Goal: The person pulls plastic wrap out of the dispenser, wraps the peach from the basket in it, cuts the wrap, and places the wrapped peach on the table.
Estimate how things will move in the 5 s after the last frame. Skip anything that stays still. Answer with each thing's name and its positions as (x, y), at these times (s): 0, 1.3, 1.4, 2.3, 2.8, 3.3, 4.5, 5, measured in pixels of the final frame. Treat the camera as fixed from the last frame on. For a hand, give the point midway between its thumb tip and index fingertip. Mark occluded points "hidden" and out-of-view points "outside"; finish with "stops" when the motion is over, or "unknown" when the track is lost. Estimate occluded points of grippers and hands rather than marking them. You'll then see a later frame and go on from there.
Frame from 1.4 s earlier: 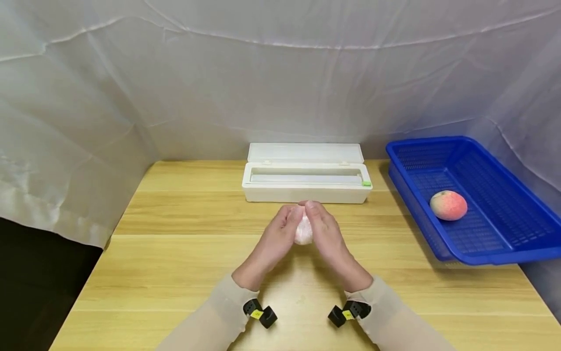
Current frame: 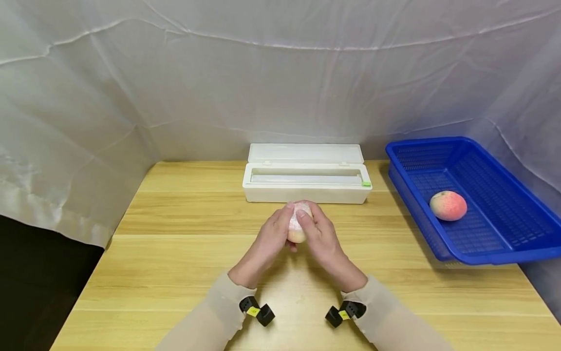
plastic-wrapped peach: (299, 222) (296, 214) stops
left hand: (299, 210) (297, 204) (298, 203) (300, 202) (299, 202) (294, 202) (296, 203) (290, 196)

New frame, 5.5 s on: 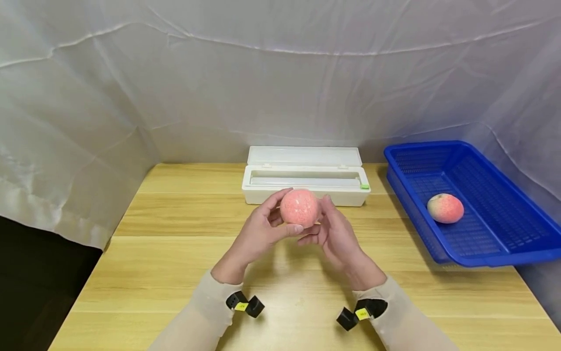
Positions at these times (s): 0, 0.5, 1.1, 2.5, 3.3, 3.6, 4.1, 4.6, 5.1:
plastic-wrapped peach: (299, 209) (312, 211) (301, 217) (226, 219) (206, 194) stops
left hand: (301, 208) (299, 208) (296, 210) (229, 216) (207, 189) (204, 194) (228, 206) (257, 188) (259, 186)
right hand: (311, 198) (315, 198) (305, 212) (330, 223) (328, 226) (329, 225) (365, 212) (356, 196) (343, 191)

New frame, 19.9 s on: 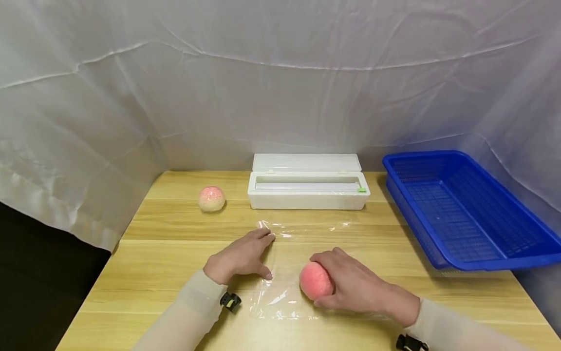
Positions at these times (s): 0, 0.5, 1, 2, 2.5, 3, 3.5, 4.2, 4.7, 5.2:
pink and yellow peach: (316, 281) (313, 283) (313, 283) (315, 284) (315, 284) (315, 284) (315, 284) (316, 285) (313, 274) (312, 268)
clear plastic wrap sheet: (317, 267) (317, 267) (317, 267) (317, 267) (314, 262) (315, 260) (314, 260) (313, 254) (313, 251) (313, 247)
right hand: (315, 282) (315, 282) (315, 282) (322, 281) (332, 287) (330, 293) (332, 286) (333, 283) (336, 282) (346, 272)

